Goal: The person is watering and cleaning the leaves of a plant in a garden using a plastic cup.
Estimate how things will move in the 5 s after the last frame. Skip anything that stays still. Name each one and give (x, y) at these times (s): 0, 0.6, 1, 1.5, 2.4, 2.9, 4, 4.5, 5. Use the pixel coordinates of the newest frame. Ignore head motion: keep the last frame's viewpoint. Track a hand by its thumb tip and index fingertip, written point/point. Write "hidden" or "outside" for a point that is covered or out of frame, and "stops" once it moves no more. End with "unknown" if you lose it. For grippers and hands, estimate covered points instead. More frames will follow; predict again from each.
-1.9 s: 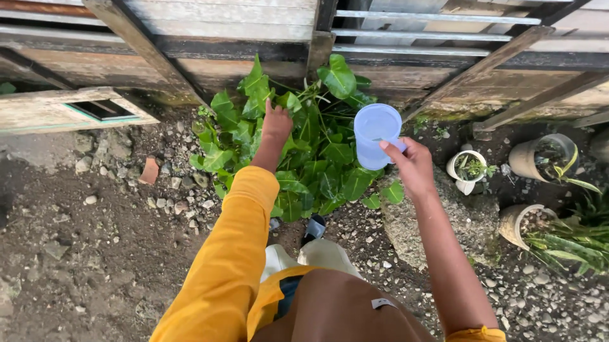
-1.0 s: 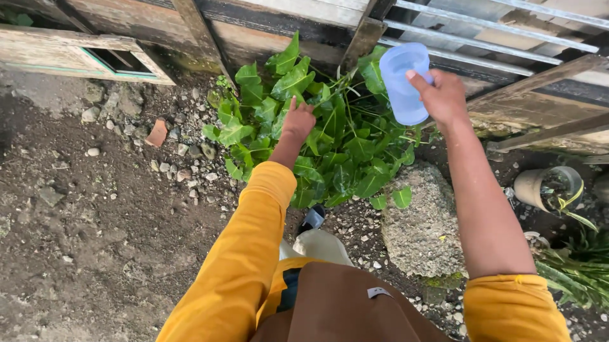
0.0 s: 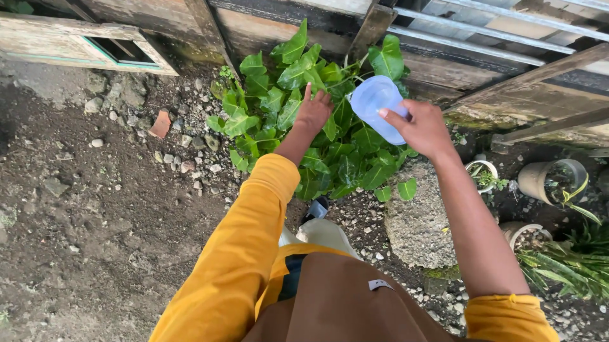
translucent blue plastic cup: (381, 108) (387, 99) (399, 117) (373, 124) (348, 75) (336, 111) (322, 105) (372, 119) (373, 107)
left hand: (318, 111)/(329, 103) (325, 92)/(330, 84) (312, 98)/(318, 91) (305, 103)/(308, 93) (314, 54)/(320, 42) (294, 74)/(302, 70) (281, 86)/(290, 84) (306, 92)/(314, 90) (335, 91)/(343, 93)
right hand: (384, 113)/(400, 126) (399, 99)/(402, 111) (410, 120)/(413, 130) (381, 123)/(390, 138) (362, 68)/(369, 82) (348, 111)/(356, 123) (335, 102)/(342, 115) (377, 117)/(394, 137) (374, 105)/(390, 114)

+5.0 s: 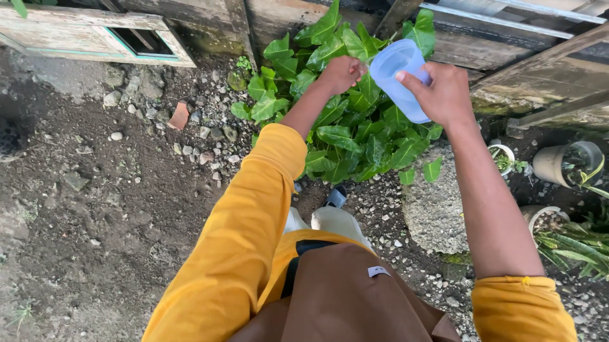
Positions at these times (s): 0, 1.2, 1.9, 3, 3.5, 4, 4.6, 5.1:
translucent blue plastic cup: (402, 80) (474, 135) (466, 131) (491, 129) (485, 149) (474, 136) (471, 64) (489, 82)
left hand: (358, 73)/(365, 75) (372, 76)/(373, 74) (385, 84)/(388, 84) (361, 83)/(368, 81) (328, 98)/(340, 95) (335, 97)/(346, 92) (332, 103)/(343, 97) (334, 104)/(343, 98)
right hand: (404, 77)/(419, 87) (494, 131)/(491, 144) (467, 128)/(485, 145) (509, 127)/(508, 136) (504, 145)/(502, 154) (479, 130)/(489, 144) (472, 50)/(481, 59) (502, 73)/(504, 86)

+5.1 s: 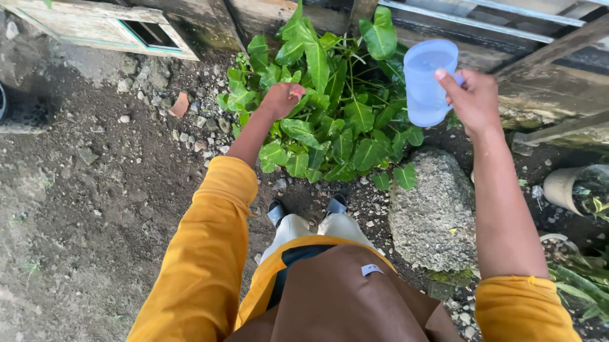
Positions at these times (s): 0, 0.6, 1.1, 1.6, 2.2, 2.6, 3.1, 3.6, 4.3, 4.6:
translucent blue plastic cup: (429, 83) (439, 130) (439, 85) (454, 87) (445, 140) (450, 112) (445, 117) (427, 143) (395, 80) (409, 91)
left hand: (293, 99)/(303, 93) (296, 99)/(307, 95) (292, 102)/(301, 96) (291, 106)/(302, 99) (292, 107)/(303, 101) (284, 109)/(295, 103) (281, 111)/(293, 105) (280, 112)/(293, 106) (277, 116)/(286, 110) (276, 117)/(287, 111)
right hand: (440, 74)/(444, 88) (439, 123)/(453, 133) (435, 72)/(450, 76) (467, 79)/(473, 91) (442, 129)/(463, 143) (444, 99)/(464, 105) (456, 108)/(462, 119) (425, 138)/(442, 148) (393, 73)/(409, 82) (423, 85)/(428, 96)

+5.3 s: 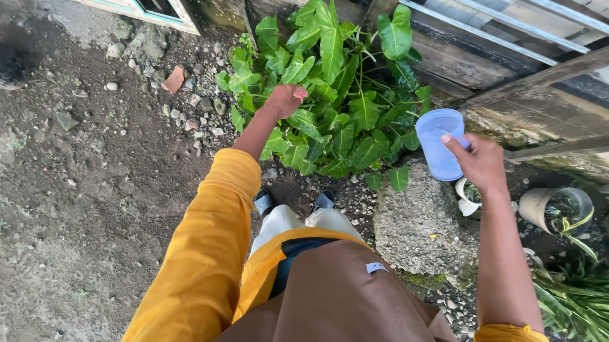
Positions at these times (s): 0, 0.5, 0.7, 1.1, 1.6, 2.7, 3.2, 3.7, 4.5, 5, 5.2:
translucent blue plastic cup: (442, 143) (437, 133) (437, 121) (441, 71) (440, 57) (442, 79) (439, 88) (427, 158) (413, 209) (400, 200) (396, 177)
left hand: (295, 101)/(306, 96) (293, 101)/(304, 96) (292, 101)/(303, 96) (290, 103)/(300, 98) (314, 89)/(305, 70) (332, 79)/(321, 70) (328, 92)/(324, 79) (268, 131)/(268, 118) (237, 162)/(240, 150) (234, 167)/(236, 153) (235, 168)/(237, 155)
right hand: (446, 139)/(457, 156) (434, 127)/(450, 135) (431, 114)/(448, 119) (433, 55)/(453, 56) (438, 42)/(453, 57) (439, 84)/(454, 93) (440, 85)/(455, 100) (430, 156)/(440, 165) (420, 205)/(426, 214) (396, 186)/(412, 192) (389, 164)/(410, 169)

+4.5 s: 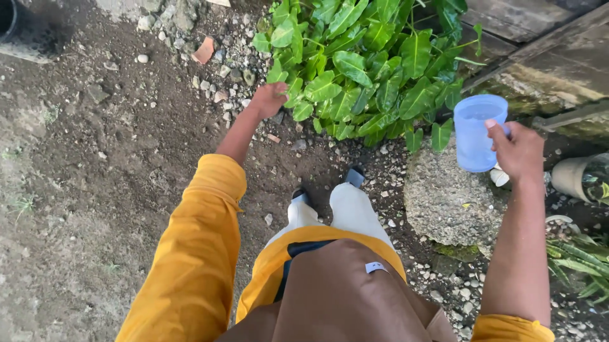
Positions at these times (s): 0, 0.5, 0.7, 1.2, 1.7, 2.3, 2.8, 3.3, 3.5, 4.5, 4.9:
translucent blue plastic cup: (479, 132) (463, 126) (457, 103) (465, 79) (473, 120) (421, 86) (398, 52) (437, 90) (445, 100) (457, 56) (451, 91)
left hand: (283, 99)/(285, 88) (282, 101)/(282, 89) (283, 103)/(283, 91) (291, 108)/(291, 99) (304, 99)/(305, 89) (320, 109)/(322, 96) (303, 107)/(305, 102) (298, 110)/(304, 101) (297, 111)/(304, 102) (300, 109)/(309, 96) (301, 107)/(309, 95)
right hand: (490, 125)/(493, 137) (460, 109)/(475, 118) (452, 88)/(472, 95) (477, 67)/(479, 84) (478, 109)/(483, 123) (418, 88)/(436, 96) (397, 49)/(411, 63) (440, 88)/(447, 103) (444, 94)/(454, 109) (456, 45)/(470, 57) (457, 83)/(463, 95)

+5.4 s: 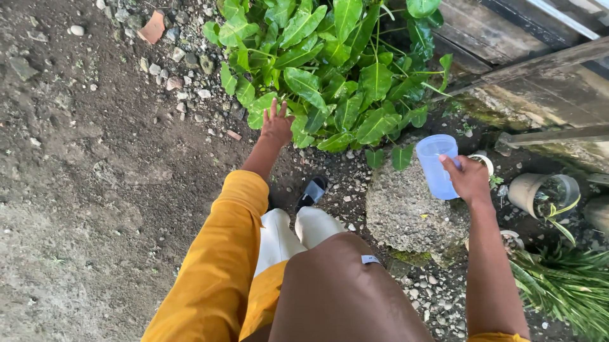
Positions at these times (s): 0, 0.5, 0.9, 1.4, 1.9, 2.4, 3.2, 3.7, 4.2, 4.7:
translucent blue plastic cup: (440, 166) (454, 149) (479, 127) (467, 159) (457, 170) (419, 87) (440, 114) (459, 133) (484, 89) (466, 133)
left hand: (287, 131)/(292, 117) (286, 132)/(291, 117) (282, 131)/(291, 117) (283, 130)/(292, 116) (282, 131)/(291, 116) (354, 73)/(358, 65) (335, 61)/(343, 65) (326, 68)/(333, 64) (319, 74)/(325, 69) (308, 81)/(314, 75)
right hand: (441, 160)/(446, 173) (452, 137)/(467, 151) (477, 116)/(494, 131) (471, 152)/(475, 166) (453, 157)/(468, 166) (417, 88)/(438, 89) (439, 106)/(458, 121) (451, 121)/(472, 121) (478, 74)/(504, 77) (466, 122)/(478, 136)

